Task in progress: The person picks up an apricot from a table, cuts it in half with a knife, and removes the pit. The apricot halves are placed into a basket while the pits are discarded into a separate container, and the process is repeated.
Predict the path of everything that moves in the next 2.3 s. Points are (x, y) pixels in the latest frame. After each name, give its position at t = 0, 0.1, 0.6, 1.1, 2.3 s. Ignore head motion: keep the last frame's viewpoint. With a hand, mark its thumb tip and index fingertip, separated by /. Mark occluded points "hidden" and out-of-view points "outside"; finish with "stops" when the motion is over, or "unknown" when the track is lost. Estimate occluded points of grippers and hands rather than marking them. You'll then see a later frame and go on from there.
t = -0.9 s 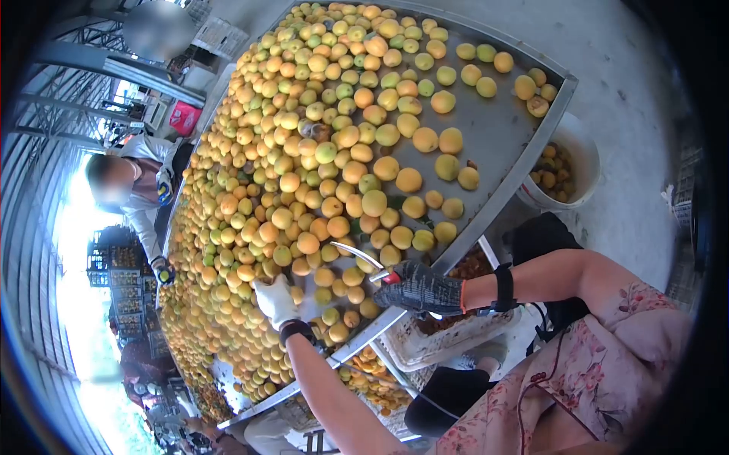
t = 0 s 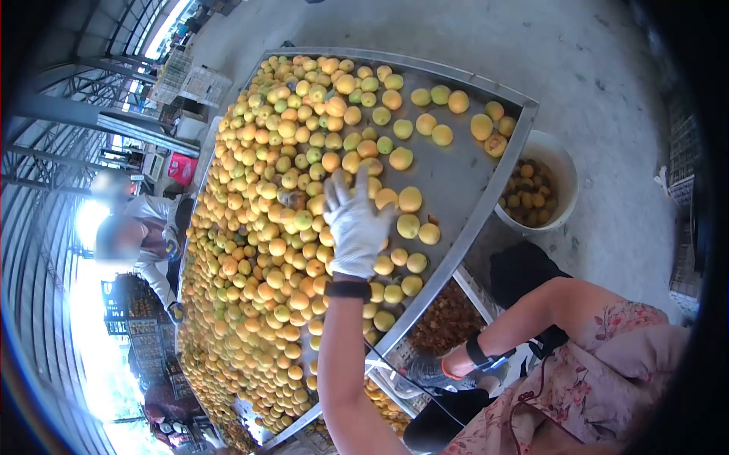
curved knife with red handle: (399, 374) (396, 375) (407, 392) (417, 398) (409, 391)
left hand: (390, 208)/(362, 167) (373, 215)/(352, 178) (309, 232)/(292, 214) (265, 302)/(254, 281) (291, 368)/(270, 356)
right hand: (421, 373)/(414, 380) (430, 374)/(421, 380) (440, 386)/(429, 389) (424, 409)/(433, 409) (421, 398)/(428, 396)

